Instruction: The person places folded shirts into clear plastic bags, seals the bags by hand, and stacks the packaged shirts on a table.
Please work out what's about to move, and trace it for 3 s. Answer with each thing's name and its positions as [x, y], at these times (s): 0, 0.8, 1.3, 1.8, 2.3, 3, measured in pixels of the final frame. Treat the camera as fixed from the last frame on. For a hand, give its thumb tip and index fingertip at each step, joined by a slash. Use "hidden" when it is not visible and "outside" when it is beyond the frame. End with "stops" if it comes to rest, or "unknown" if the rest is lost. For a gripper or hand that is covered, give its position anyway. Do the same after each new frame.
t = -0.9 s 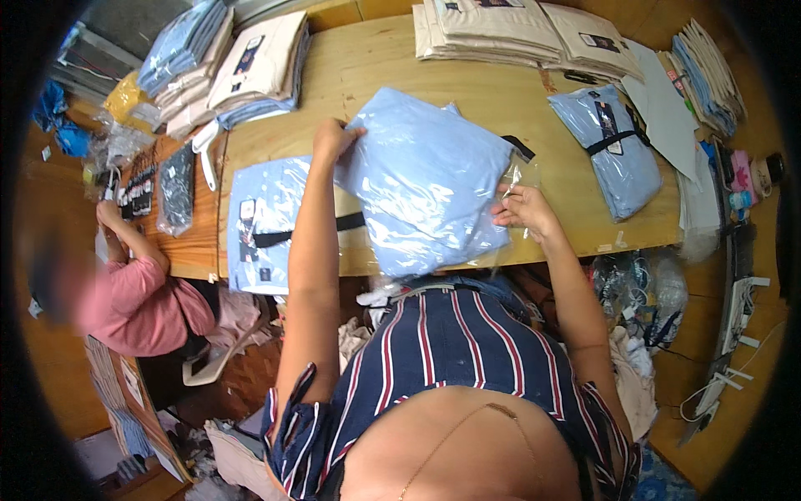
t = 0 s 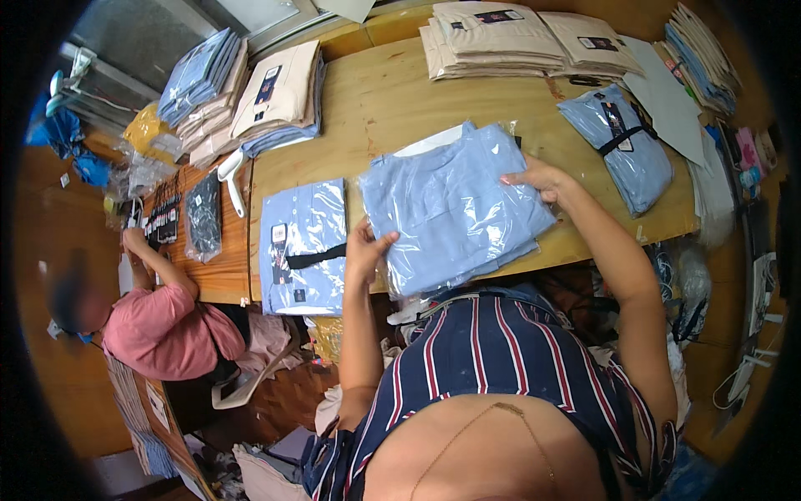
light blue folded shirt with buttons: [456, 208] [632, 134] [474, 206] [470, 206] [477, 196] [532, 193]
clear plastic bag: [448, 210] [307, 193] [318, 213] stops
bagged light blue shirt with dark tag: [425, 150] [425, 150] [425, 150] [425, 150] [425, 150] [412, 167]
left hand: [395, 233]/[387, 216] [242, 195]/[234, 180] [251, 219]/[240, 202] [418, 260]/[396, 237] [409, 239]/[384, 204] [355, 191]/[355, 177]
right hand: [499, 180]/[495, 160] [660, 114]/[655, 68] [429, 232]/[429, 210] [510, 156]/[525, 146] [527, 146]/[523, 134] [573, 251]/[562, 254]

